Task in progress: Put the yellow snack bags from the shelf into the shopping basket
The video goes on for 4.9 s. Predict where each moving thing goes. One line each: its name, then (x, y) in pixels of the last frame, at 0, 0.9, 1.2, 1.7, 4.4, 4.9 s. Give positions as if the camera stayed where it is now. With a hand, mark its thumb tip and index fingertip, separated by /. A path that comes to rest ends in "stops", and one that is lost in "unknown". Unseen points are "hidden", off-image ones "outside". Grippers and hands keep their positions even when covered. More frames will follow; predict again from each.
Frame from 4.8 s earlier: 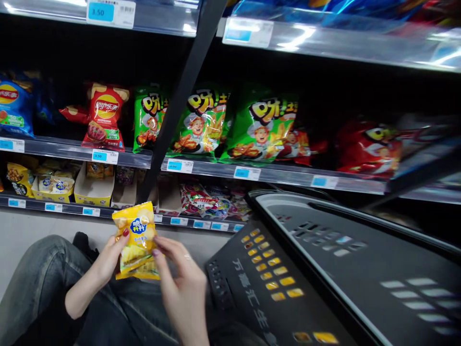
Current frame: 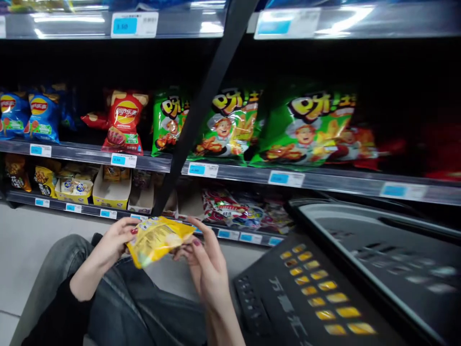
yellow snack bag: (158, 240) (173, 267) (174, 269) (187, 269) hidden hidden
left hand: (141, 236)/(142, 224) (171, 294)/(175, 316) (161, 286)/(165, 303) (161, 252)/(164, 265) unknown
right hand: (190, 235)/(187, 219) (186, 241)/(184, 246) (194, 250)/(186, 237) (203, 280)/(200, 269) unknown

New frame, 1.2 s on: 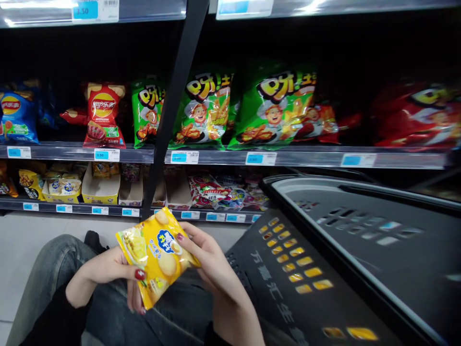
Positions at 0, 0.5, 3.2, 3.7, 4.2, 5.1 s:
yellow snack bag: (157, 255) (169, 253) hidden hidden hidden hidden
yellow snack bag: hidden hidden hidden hidden (125, 213) (149, 251)
left hand: (144, 272)/(150, 288) (147, 241)/(151, 253) unknown
right hand: (174, 235)/(168, 224) (181, 261)/(179, 252) unknown

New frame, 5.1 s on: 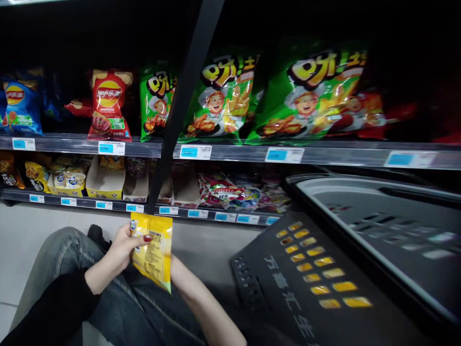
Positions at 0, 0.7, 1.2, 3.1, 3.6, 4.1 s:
yellow snack bag: (152, 249) (145, 235) (145, 236) hidden (161, 238) (159, 259)
yellow snack bag: hidden hidden hidden hidden (113, 178) (151, 229)
left hand: (152, 238)/(150, 229) (139, 221)/(142, 219) (141, 223)/(142, 221) unknown

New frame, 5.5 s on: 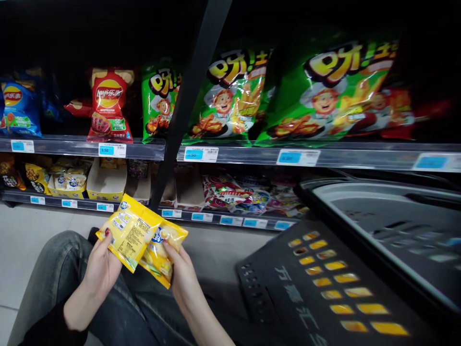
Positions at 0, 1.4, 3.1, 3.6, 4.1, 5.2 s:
yellow snack bag: (161, 250) (171, 235) hidden hidden hidden (158, 278)
yellow snack bag: (129, 232) (159, 275) hidden hidden (175, 239) (172, 243)
yellow snack bag: hidden hidden hidden hidden (117, 174) (145, 242)
left hand: (112, 229)/(116, 216) (154, 291)/(171, 300) unknown
right hand: (163, 239)/(161, 233) (177, 241)/(171, 236) unknown

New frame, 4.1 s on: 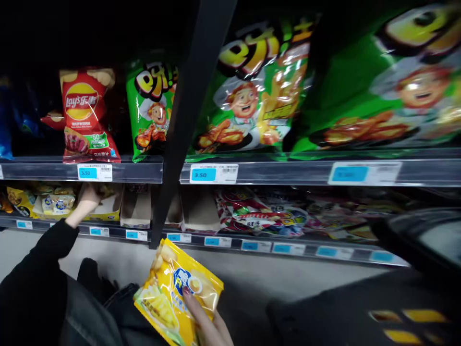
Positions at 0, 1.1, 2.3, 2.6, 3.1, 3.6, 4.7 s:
yellow snack bag: (179, 296) (174, 308) (175, 311) (166, 313) (184, 307) (182, 311) (175, 310)
yellow snack bag: (105, 195) (129, 324) (137, 333) (117, 297) (95, 302) (97, 303) (137, 335)
left hand: (110, 196)/(109, 186) outside/(109, 267) outside/(131, 292) (116, 320)/(113, 274) (96, 303)/(101, 275) (95, 301)/(104, 273) (138, 325)/(120, 296)
right hand: (181, 284)/(177, 276) (155, 317)/(158, 286) (151, 323)/(165, 306) (157, 313)/(173, 300) (178, 301)/(189, 281) (176, 301)/(184, 279) (158, 312)/(165, 284)

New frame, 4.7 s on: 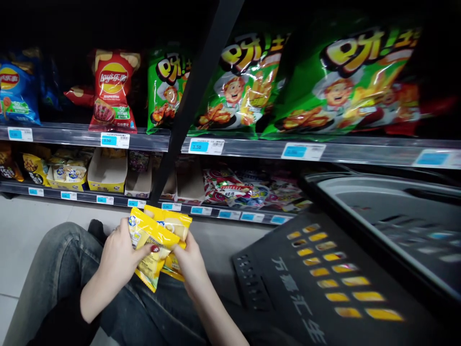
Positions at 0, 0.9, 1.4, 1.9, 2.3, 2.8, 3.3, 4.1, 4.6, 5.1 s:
yellow snack bag: hidden hidden hidden hidden hidden (162, 210) (148, 216) (126, 225) (131, 226) (136, 228)
yellow snack bag: (175, 235) (179, 238) (165, 241) (166, 233) (167, 228) (184, 235) (147, 208) (141, 216) (139, 220) (115, 215)
yellow snack bag: (150, 247) (145, 233) (111, 226) (162, 250) (147, 240) (154, 246) (154, 242) (155, 232) (182, 238) (186, 238)
left hand: (151, 241)/(136, 229) (133, 219)/(128, 217) (122, 215)/(130, 220) (149, 241)/(143, 219) (162, 258)/(146, 221) (148, 237)/(144, 226) (147, 231)/(147, 227) (147, 242)/(150, 228) (138, 230)/(141, 214) (107, 210)/(101, 192)

